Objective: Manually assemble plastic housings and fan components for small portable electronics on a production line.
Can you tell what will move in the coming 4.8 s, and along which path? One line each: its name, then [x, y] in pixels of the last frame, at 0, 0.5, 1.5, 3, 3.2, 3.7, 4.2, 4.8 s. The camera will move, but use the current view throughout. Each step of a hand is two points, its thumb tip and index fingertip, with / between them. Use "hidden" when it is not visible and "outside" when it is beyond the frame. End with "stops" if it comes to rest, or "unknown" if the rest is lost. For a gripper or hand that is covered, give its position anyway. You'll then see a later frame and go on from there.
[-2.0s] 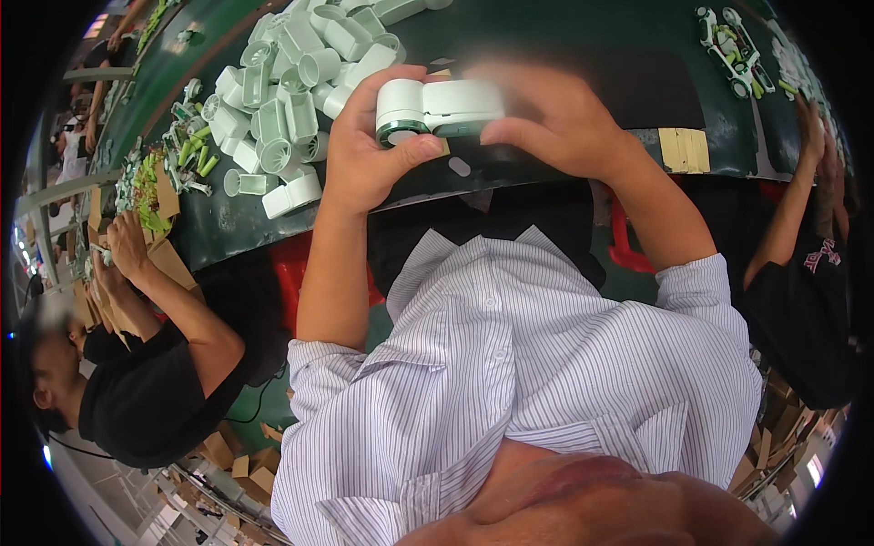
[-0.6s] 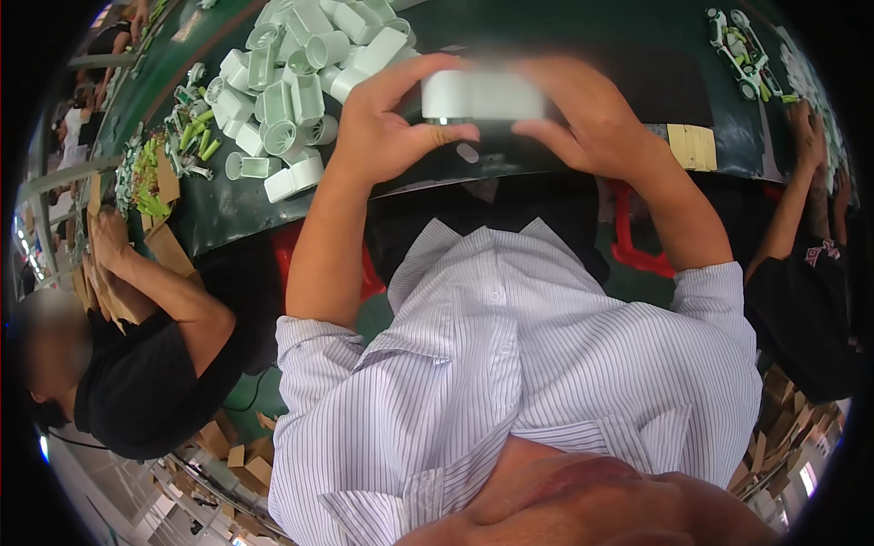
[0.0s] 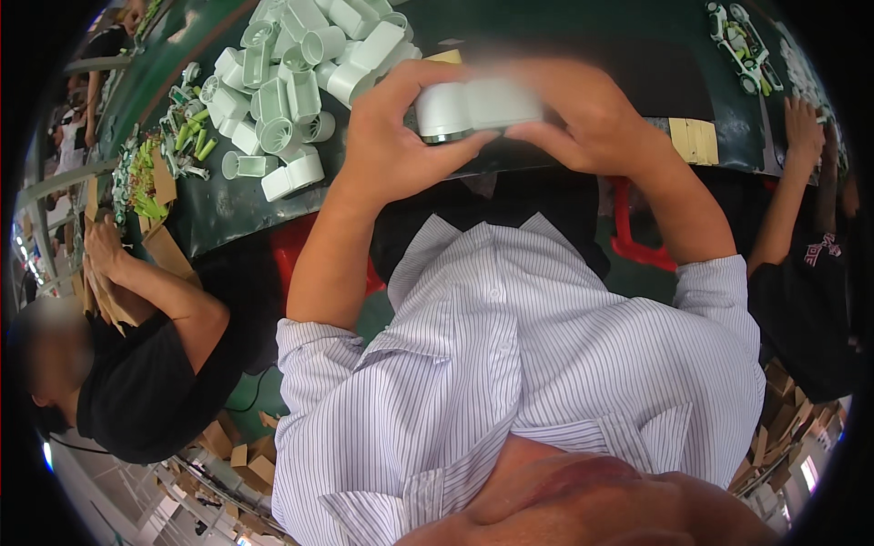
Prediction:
assembled mint handheld fan: [478, 108] [482, 85] hidden hidden hidden hidden hidden hidden
mint plastic fan housing: hidden hidden outside outside outside outside outside [462, 7]
fan motor panel with wired green battery: hidden hidden hidden hidden hidden outside [585, 0] [541, 76]
left hand: [481, 132]/[462, 77] [468, 58]/[468, 41] [490, 50]/[498, 63] [522, 96]/[514, 73] [527, 93]/[522, 72] outside outside outside
right hand: [518, 133]/[506, 72] [514, 85]/[499, 106] unknown

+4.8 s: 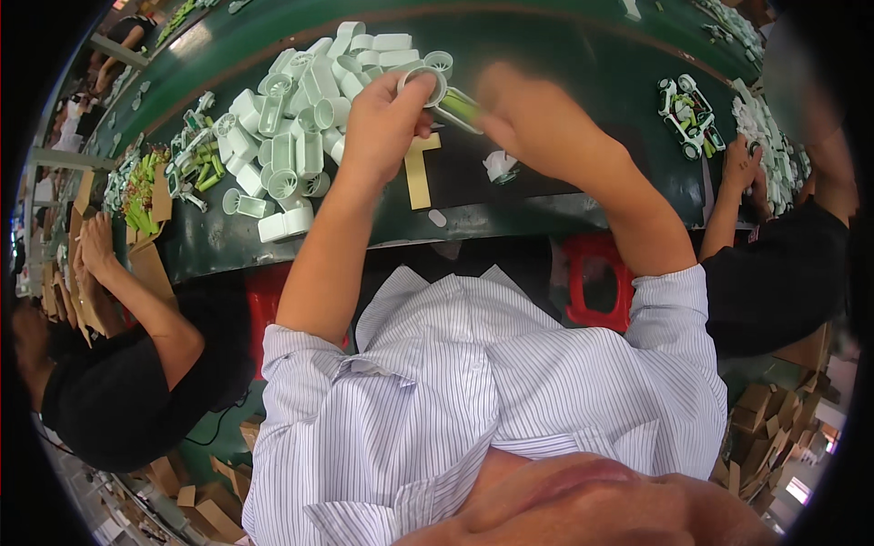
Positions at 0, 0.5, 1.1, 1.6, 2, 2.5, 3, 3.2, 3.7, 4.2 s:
mint plastic fan housing: [448, 101] [428, 80] [455, 84] [442, 94] [385, 183] [408, 165] [408, 157] [418, 161] [418, 174] [420, 177]
fan motor panel with wired green battery: [501, 161] [486, 159] [462, 163] [441, 167] [380, 279] [416, 236] [419, 237] [423, 242] stops
left hand: [435, 81]/[436, 80] [442, 88]/[449, 88] [461, 102]/[438, 83] [442, 122]/[427, 96] [379, 212]/[388, 188] [410, 189]/[410, 173] [407, 181]/[401, 169] [410, 184]/[400, 173] [413, 181]/[409, 170] [414, 185]/[409, 169]
right hand: [483, 114]/[496, 105] [449, 119]/[464, 102] [475, 87]/[482, 65] [456, 100]/[442, 94] [453, 121]/[441, 98] [442, 157]/[429, 139] [464, 141]/[455, 132] [469, 153]/[457, 144] [429, 162]/[420, 152] [440, 161]/[427, 151]

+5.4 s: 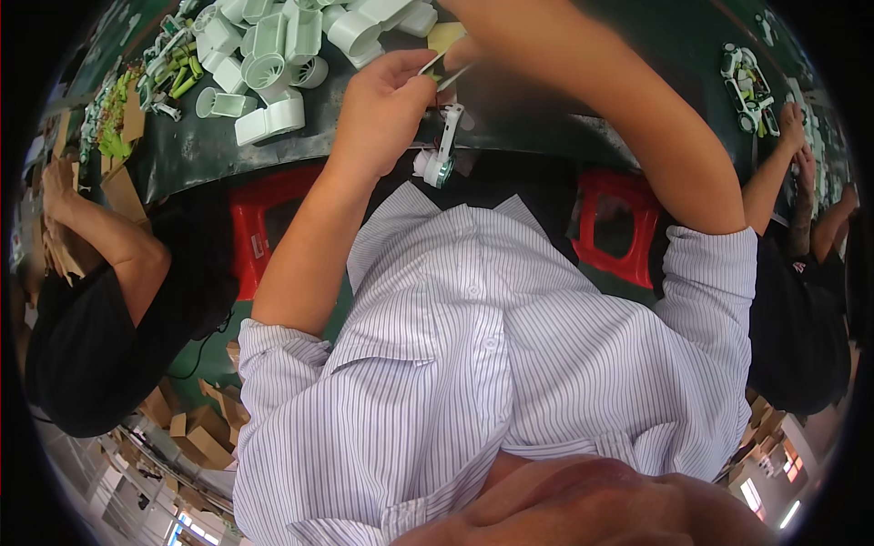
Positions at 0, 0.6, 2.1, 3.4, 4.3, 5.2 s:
mint plastic fan housing: [448, 66] [466, 54] outside [528, 47] [475, 13] [464, 12]
fan motor panel with wired green battery: [441, 147] [445, 150] [517, 31] [572, 3] [575, 10] [584, 9]
left hand: [432, 78]/[436, 57] [438, 83]/[445, 60] outside [527, 92]/[547, 37] [520, 56]/[511, 14] [507, 50]/[500, 20]
right hand: [466, 38]/outside [498, 9]/[484, 14] [554, 12]/[503, 29] [565, 39]/[531, 28] [564, 51]/[555, 22] [564, 51]/[557, 25]

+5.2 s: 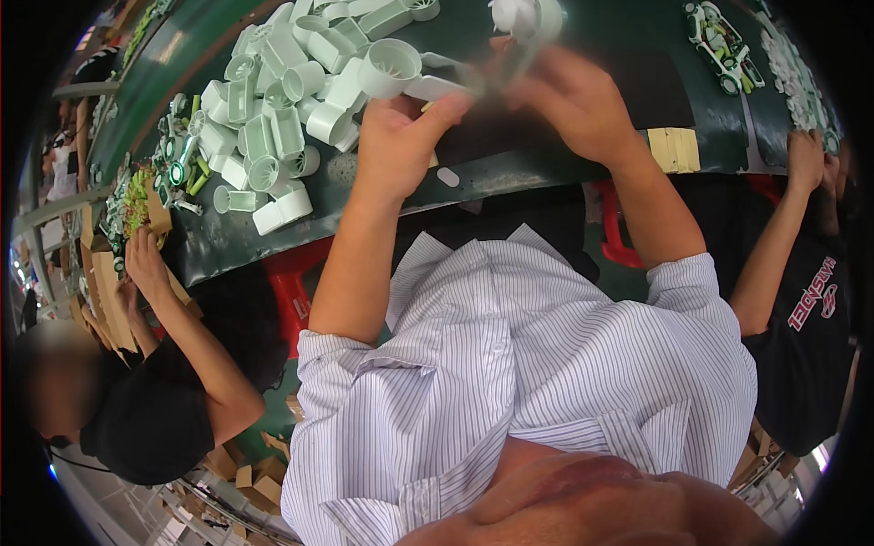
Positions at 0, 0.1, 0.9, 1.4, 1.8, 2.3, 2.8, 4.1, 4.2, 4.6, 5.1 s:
mint plastic fan housing: [417, 78] [431, 88] [411, 96] [406, 90] [414, 90] [413, 92] [413, 102] [470, 93] [467, 95] [483, 108] [476, 108]
fan motor panel with wired green battery: [522, 38] [516, 38] [503, 42] [498, 55] [502, 64] [492, 66] [447, 89] [471, 121] [468, 122] [480, 137] [472, 133]
left hand: [464, 104]/[453, 72] [456, 115]/[452, 83] [475, 110]/[362, 59] [457, 94]/[412, 55] [464, 109]/[408, 58] [471, 115]/[406, 61] [476, 116]/[414, 64] [469, 142]/[450, 72] [468, 138]/[453, 71] [479, 141]/[461, 76] [480, 144]/[469, 70]
right hand: [515, 90]/[503, 63] [512, 80]/[498, 54] [499, 98]/[484, 62] [497, 110]/[491, 67] [506, 112]/[496, 77] [501, 115]/[491, 78] [493, 128]/[480, 83] [517, 118]/[499, 57] [518, 118]/[495, 56] [519, 138]/[501, 73] [509, 141]/[497, 74]

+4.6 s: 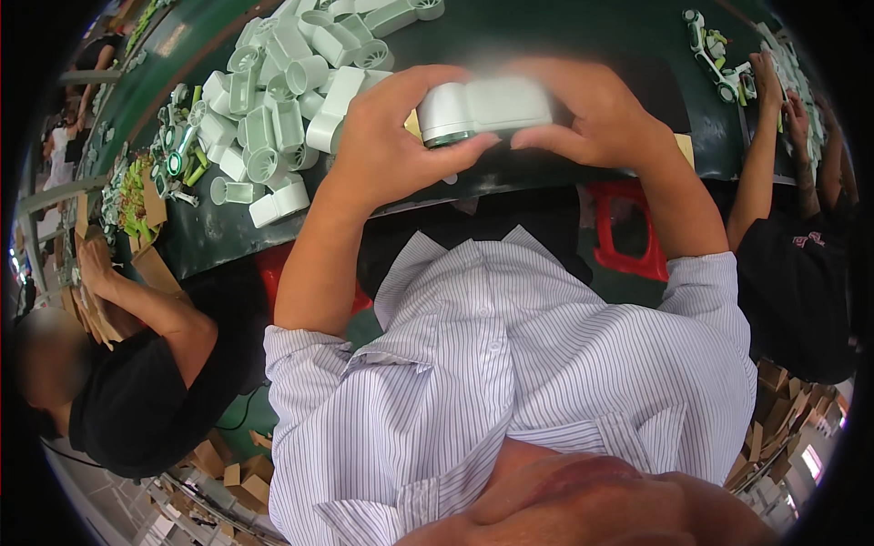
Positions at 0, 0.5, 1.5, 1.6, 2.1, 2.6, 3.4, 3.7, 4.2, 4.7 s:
mint plastic fan housing: [485, 106] [482, 105] [486, 88] [490, 89] [484, 98] [470, 97] [527, 6] [824, 303] hidden outside
fan motor panel with wired green battery: [481, 135] [476, 130] [485, 114] [489, 116] [481, 124] [468, 123] [546, 11] [829, 352] hidden outside
left hand: [479, 139]/[465, 74] [480, 142]/[473, 69] [450, 125]/[451, 65] [457, 121]/[459, 60] [463, 127]/[458, 49] [452, 132]/[461, 61] [457, 68]/[453, 28] [470, 88]/[471, 44] [488, 143]/[491, 85] [495, 150]/[500, 96]
right hand: [519, 137]/[504, 73] [509, 140]/[500, 74] [520, 128]/[511, 65] [523, 125]/[510, 65] [515, 129]/[494, 76] [504, 130]/[486, 78] [603, 22]/[520, 43] [758, 215]/[701, 50] outside outside

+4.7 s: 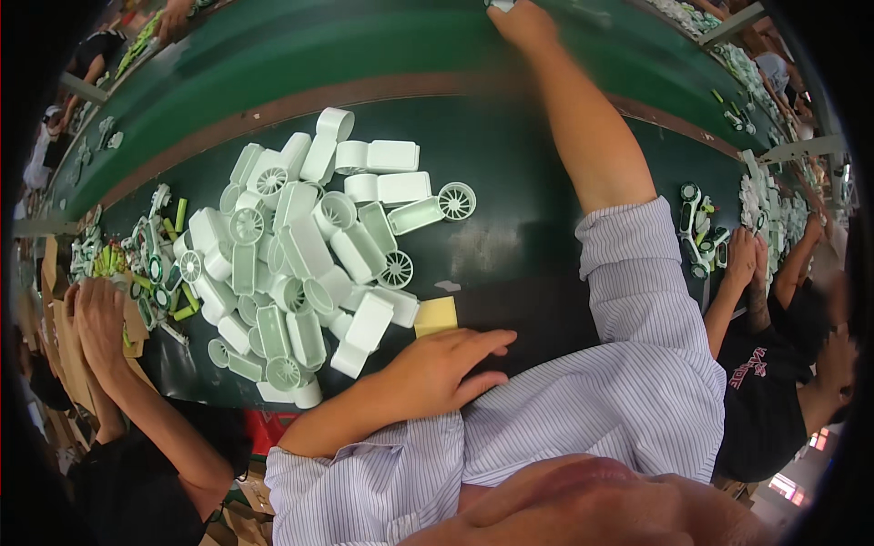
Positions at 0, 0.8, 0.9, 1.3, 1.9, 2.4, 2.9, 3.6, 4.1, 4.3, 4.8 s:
mint plastic fan housing: [501, 4] [534, 30] [534, 30] hidden hidden hidden hidden hidden hidden hidden hidden
fan motor panel with wired green battery: [501, 4] [531, 34] [531, 34] hidden hidden hidden hidden hidden hidden hidden hidden
mint plastic fan housing: [363, 334] [363, 334] [363, 334] [363, 334] [363, 334] [361, 330] [432, 352] [481, 353] [462, 297] [460, 314] [499, 321]
fan motor panel with wired green battery: hidden [629, 52] [649, 85] [560, 325] [511, 392] [547, 333] [521, 378] [561, 385] [500, 370] [497, 388] [510, 389]
left hand: [500, 383]/[512, 334] [507, 389]/[521, 338] [508, 378]/[521, 306] [491, 343]/[488, 305] [456, 375]/[446, 362] [370, 353]/[333, 318] [414, 375]/[412, 329] [476, 370]/[453, 321] [484, 325]/[479, 294] [469, 317]/[480, 298] [510, 343]/[518, 316]
right hand: [492, 7]/[518, 13] [606, 17]/[606, 20] [625, 47]/[624, 45] [530, 311]/[523, 298] [488, 396]/[496, 377] [532, 337]/[546, 327] [528, 378]/[534, 371] [529, 349]/[537, 333] [488, 347]/[497, 329] [491, 383]/[508, 345] [516, 326]/[504, 277]

